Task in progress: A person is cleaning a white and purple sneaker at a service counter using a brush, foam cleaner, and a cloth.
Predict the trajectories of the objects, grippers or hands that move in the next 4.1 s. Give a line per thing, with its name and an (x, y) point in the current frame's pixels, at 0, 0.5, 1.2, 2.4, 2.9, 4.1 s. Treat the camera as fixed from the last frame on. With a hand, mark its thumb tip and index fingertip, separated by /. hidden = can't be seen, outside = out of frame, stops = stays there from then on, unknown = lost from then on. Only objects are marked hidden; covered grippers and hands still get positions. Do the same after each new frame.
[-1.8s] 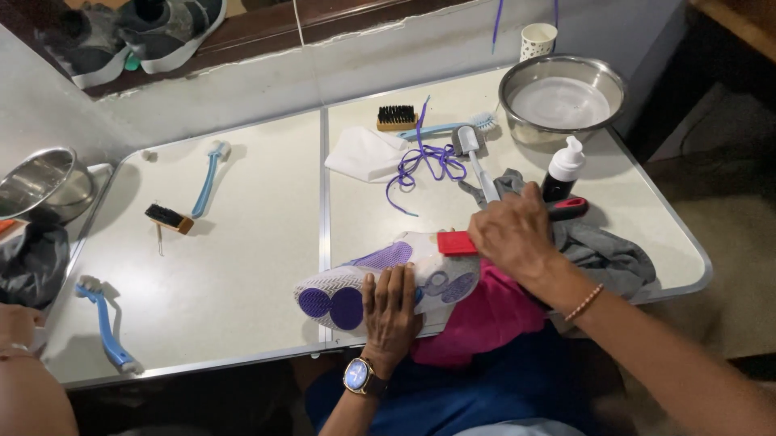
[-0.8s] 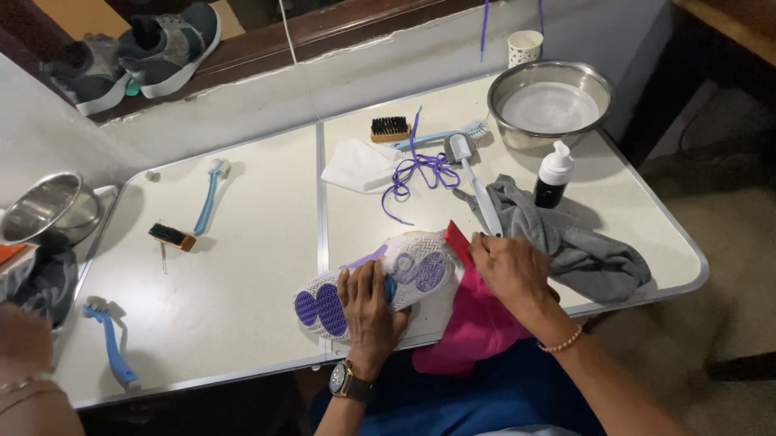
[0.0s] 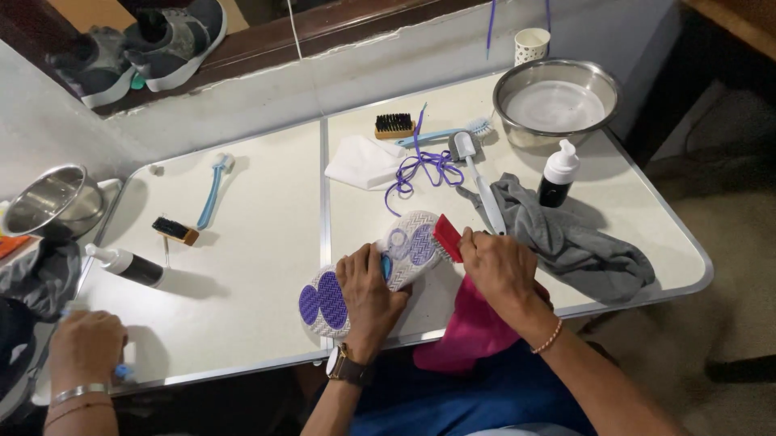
white and purple sneaker: (373, 276) (379, 270) (382, 271) (386, 267) (386, 267) (382, 280)
red and black scrub brush: (483, 257) (487, 223) (475, 202) (486, 200) (502, 210) (579, 116)
left hand: (403, 291)/(378, 246) (410, 286)/(380, 243) (414, 278)/(381, 246) (413, 277)/(384, 254) (414, 294)/(383, 251) (416, 312)/(380, 250)
right hand: (466, 234)/(474, 259) (453, 198)/(471, 221) (432, 192)/(451, 206) (450, 190)/(462, 201) (471, 183)/(486, 207) (571, 121)/(569, 126)

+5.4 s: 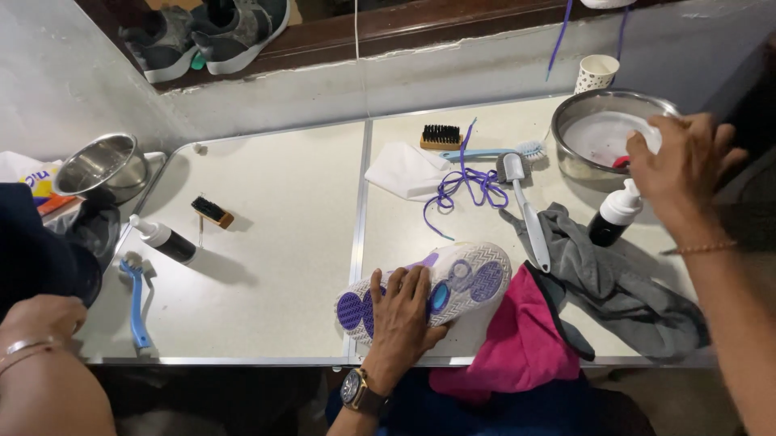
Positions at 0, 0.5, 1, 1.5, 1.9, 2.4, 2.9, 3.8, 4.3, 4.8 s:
white and purple sneaker: (424, 294) (424, 284) (424, 285) (421, 290) (421, 290) (421, 290) (405, 300) (442, 309) (412, 304) (419, 306)
pink cloth with black trim: (519, 342) (519, 336) (516, 339) (513, 344) (506, 356) (529, 363) (485, 334) (489, 290) (461, 314) (466, 314)
left hand: (445, 330)/(429, 272) (466, 319)/(426, 253) (448, 320)/(426, 268) (495, 377)/(457, 329) (504, 384)/(495, 358) (505, 400)/(505, 361) (483, 306)/(462, 259) (480, 228)/(469, 220) (449, 233)/(419, 247) (448, 253)/(427, 257)
right hand: (634, 136)/(648, 126) (503, 355)/(502, 340) (525, 343)/(553, 314) (532, 349)/(530, 333) (529, 373)/(522, 365) (585, 366)/(574, 361) (540, 292)/(535, 276) (493, 239)/(490, 234) (459, 248)/(469, 236) (458, 201)/(454, 214)

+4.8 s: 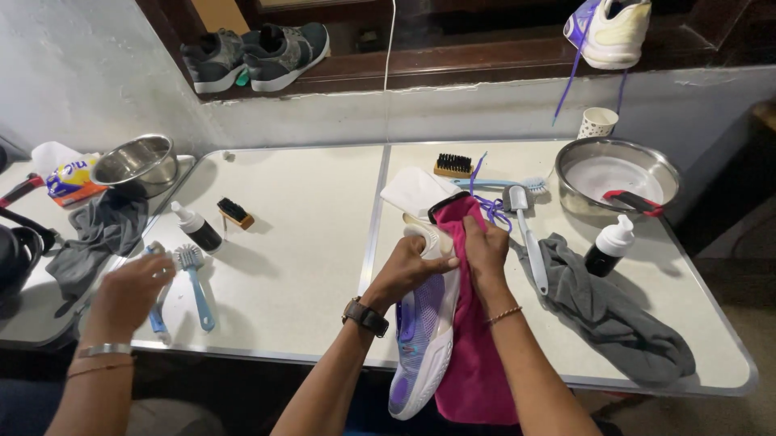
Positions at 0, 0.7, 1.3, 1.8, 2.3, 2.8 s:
white and purple sneaker: (426, 317) (424, 316) (420, 327) (421, 334) (411, 325) (399, 320)
left hand: (460, 264)/(441, 267) (455, 265)/(449, 262) (407, 255)/(415, 260) (412, 263)/(411, 271) (436, 265)/(423, 243) (444, 338)/(418, 279)
right hand: (470, 222)/(465, 234) (475, 222)/(469, 222) (506, 286)/(500, 274) (474, 239)/(469, 258) (476, 260)/(482, 277) (449, 256)/(460, 252)

